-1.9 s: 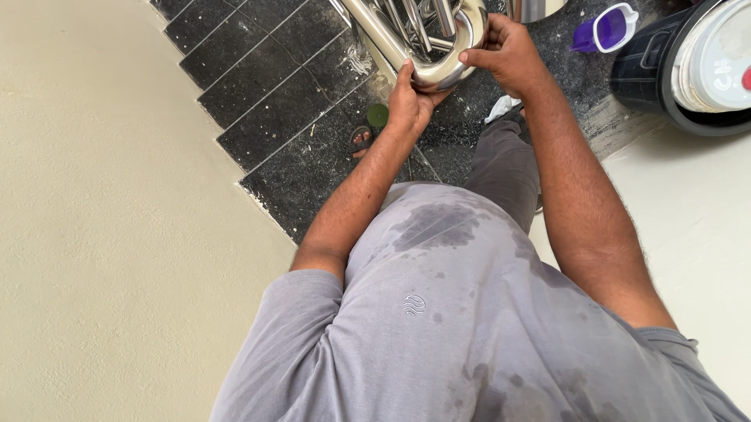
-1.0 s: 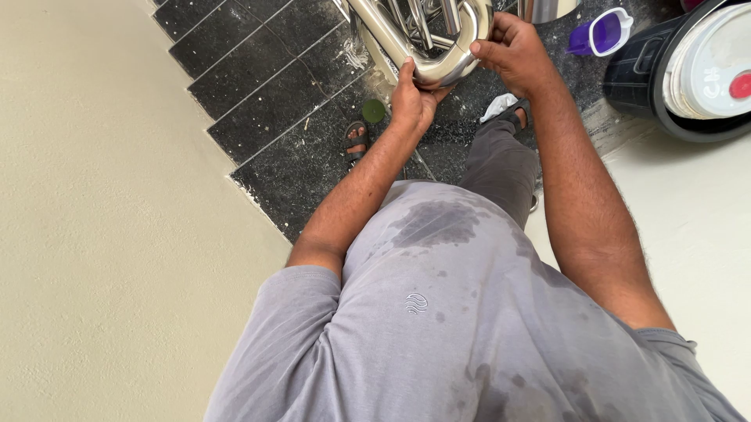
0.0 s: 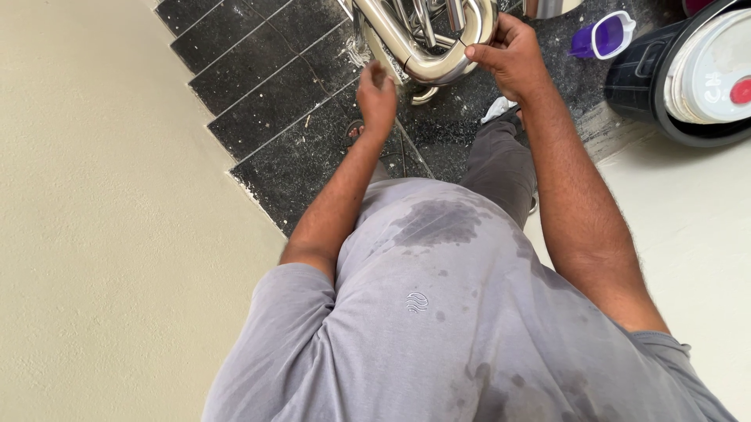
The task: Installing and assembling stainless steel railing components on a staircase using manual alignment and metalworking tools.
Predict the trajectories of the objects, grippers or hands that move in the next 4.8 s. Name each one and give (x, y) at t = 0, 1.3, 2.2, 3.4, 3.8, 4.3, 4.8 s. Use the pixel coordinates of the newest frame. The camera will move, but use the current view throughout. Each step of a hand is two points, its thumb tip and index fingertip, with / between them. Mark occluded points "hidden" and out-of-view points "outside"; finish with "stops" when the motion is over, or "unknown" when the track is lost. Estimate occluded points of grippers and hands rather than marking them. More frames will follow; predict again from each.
stainless steel pipe elbow: (480, 26) (482, 26) (480, 25) (478, 32) (472, 36) (467, 41) (466, 41)
stainless steel pipe elbow: (439, 69) (443, 70) (440, 69) (439, 73) (430, 76) (422, 76) (420, 75)
left hand: (389, 77)/(381, 59) (417, 75)/(430, 44) (414, 74)/(427, 44) (413, 76)/(426, 47) (406, 80)/(421, 50) stops
right hand: (466, 48)/(473, 27) (465, 51)/(473, 28) (465, 49)/(474, 27) (469, 59)/(471, 32) (465, 61)/(467, 33) (459, 68)/(468, 39) (456, 69)/(468, 36)

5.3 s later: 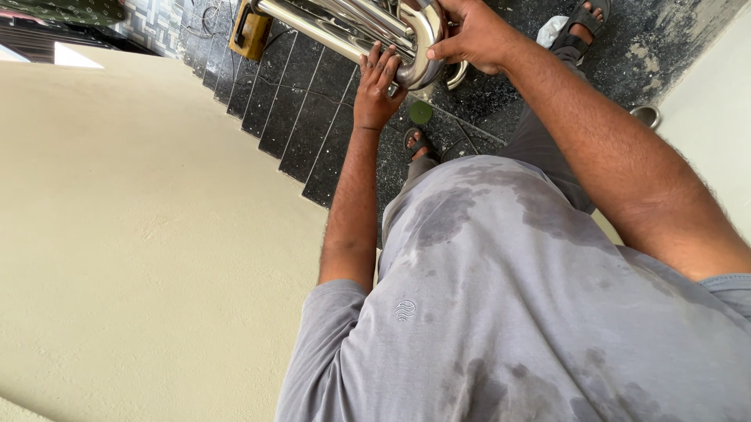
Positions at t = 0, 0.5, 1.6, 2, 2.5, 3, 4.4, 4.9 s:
stainless steel pipe elbow: (428, 22) (428, 22) (428, 25) (430, 25) (428, 26) (426, 27) (426, 17) outside
stainless steel pipe elbow: (418, 71) (419, 71) (418, 72) (420, 72) (418, 73) (419, 74) (418, 68) (410, 58)
left hand: (403, 85)/(400, 55) (404, 82)/(400, 54) (404, 84)/(400, 57) (405, 85)/(401, 56) (404, 84)/(400, 57) (405, 85)/(400, 57) (387, 127)/(361, 114) (379, 190)/(358, 183)
right hand: (428, 54)/(422, 13) (431, 51)/(424, 11) (431, 53)/(424, 23) (434, 50)/(425, 20) (432, 53)/(423, 18) (431, 54)/(423, 24) (431, 42)/(422, 21) (423, 39)/(408, 7)

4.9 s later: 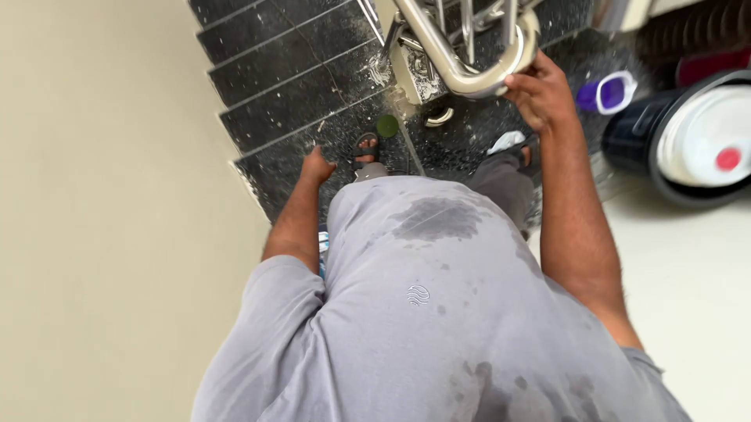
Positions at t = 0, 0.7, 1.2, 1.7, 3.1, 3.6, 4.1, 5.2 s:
stainless steel pipe elbow: (524, 45) (529, 47) (517, 46) (538, 43) (527, 42) (524, 53) (526, 57) (554, 58)
stainless steel pipe elbow: (481, 83) (489, 87) (477, 87) (497, 84) (483, 80) (482, 90) stops
left hand: (336, 164)/(320, 145) (336, 173)/(315, 161) (343, 167)/(325, 154) (354, 166)/(336, 155) (376, 133)/(361, 104) (462, 97)/(481, 72) (454, 94)/(478, 72) (459, 92)/(479, 68)
right hand: (504, 79)/(509, 49) (512, 79)/(517, 52) (503, 77)/(507, 54) (523, 77)/(525, 49) (512, 73)/(516, 46) (512, 79)/(514, 50) (511, 87)/(517, 57) (526, 81)/(548, 43)

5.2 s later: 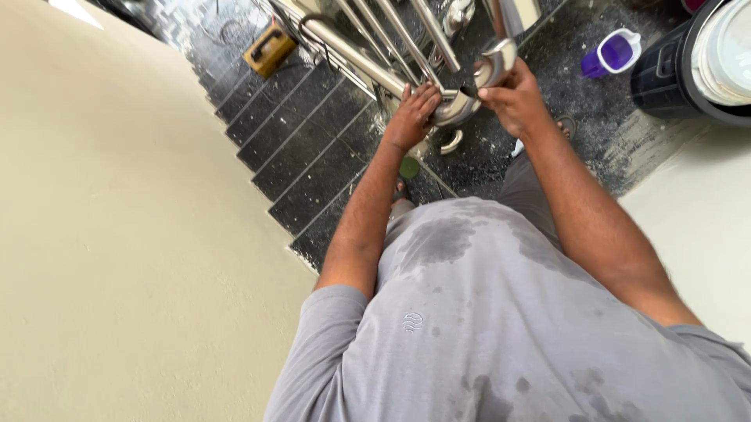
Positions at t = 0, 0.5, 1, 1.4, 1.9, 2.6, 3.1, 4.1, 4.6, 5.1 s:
stainless steel pipe elbow: (498, 63) (517, 55) (543, 58) (519, 52) (513, 47) (517, 50) (513, 50) (483, 121) (550, 63) (556, 54)
stainless steel pipe elbow: (455, 110) (453, 111) (454, 109) (453, 108) (455, 111) (455, 113) (455, 109) (452, 113) (500, 59) (508, 56)
left hand: (433, 118)/(442, 92) (429, 121)/(438, 96) (429, 120)/(438, 94) (428, 121)/(437, 95) (428, 123)/(438, 97) (428, 121)/(438, 97) (427, 121)/(437, 94) (434, 126)/(440, 101) (482, 90)/(485, 52) (518, 87)/(504, 38)
right hand: (480, 91)/(488, 53) (492, 82)/(509, 26) (589, 65)/(562, 33) (506, 69)/(521, 12) (492, 63)/(536, 1) (503, 67)/(532, 5) (497, 66)/(533, 5) (469, 126)/(478, 95) (521, 71)/(548, 26) (526, 73)/(560, 29)

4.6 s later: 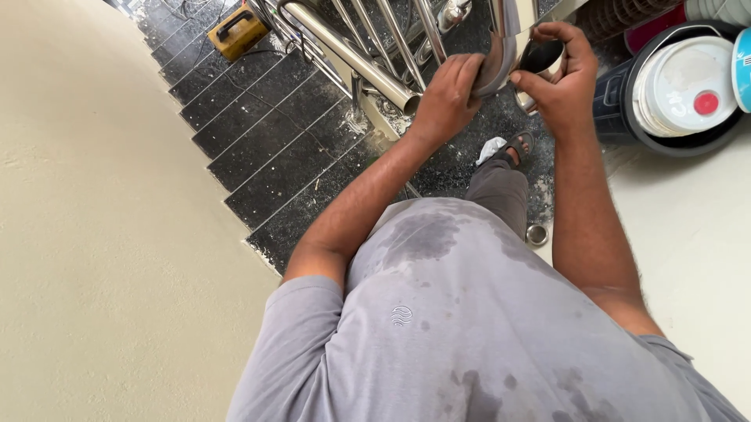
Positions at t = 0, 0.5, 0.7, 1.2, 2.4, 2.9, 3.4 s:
stainless steel pipe elbow: (541, 70) (547, 63) (550, 67) (536, 70) (504, 110) (504, 159) (439, 260)
left hand: (474, 94)/(478, 56) (509, 93)/(498, 44) (510, 92)/(504, 49) (494, 58)/(485, 56) unknown
right hand: (513, 77)/(540, 35) (517, 79)/(552, 38) (520, 82)/(549, 51) (508, 86)/(536, 61) (486, 89)/(518, 60) (489, 141)/(524, 113) (441, 241)/(449, 240)

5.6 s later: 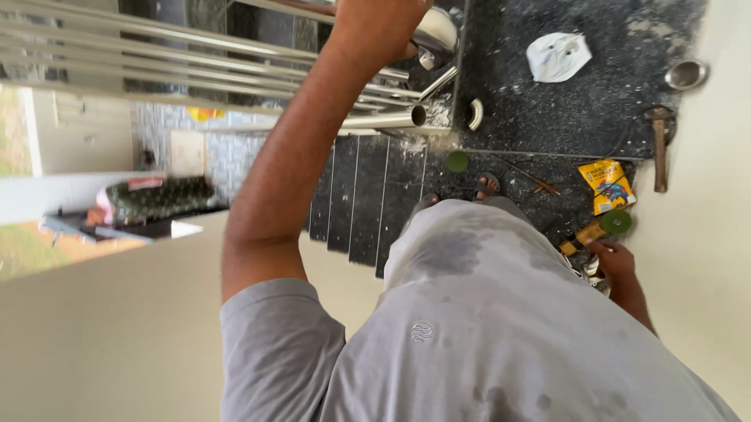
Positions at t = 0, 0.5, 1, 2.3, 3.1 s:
stainless steel pipe elbow: (435, 30) (408, 43) (384, 54) (393, 61) (362, 207)
stainless steel pipe elbow: (594, 267) (568, 215) (432, 80) (430, 80) (563, 224)
right hand: (588, 240)/(593, 246) (557, 188)/(561, 182) (410, 94)/(406, 38) (406, 100)/(401, 51) (567, 197)/(566, 189)

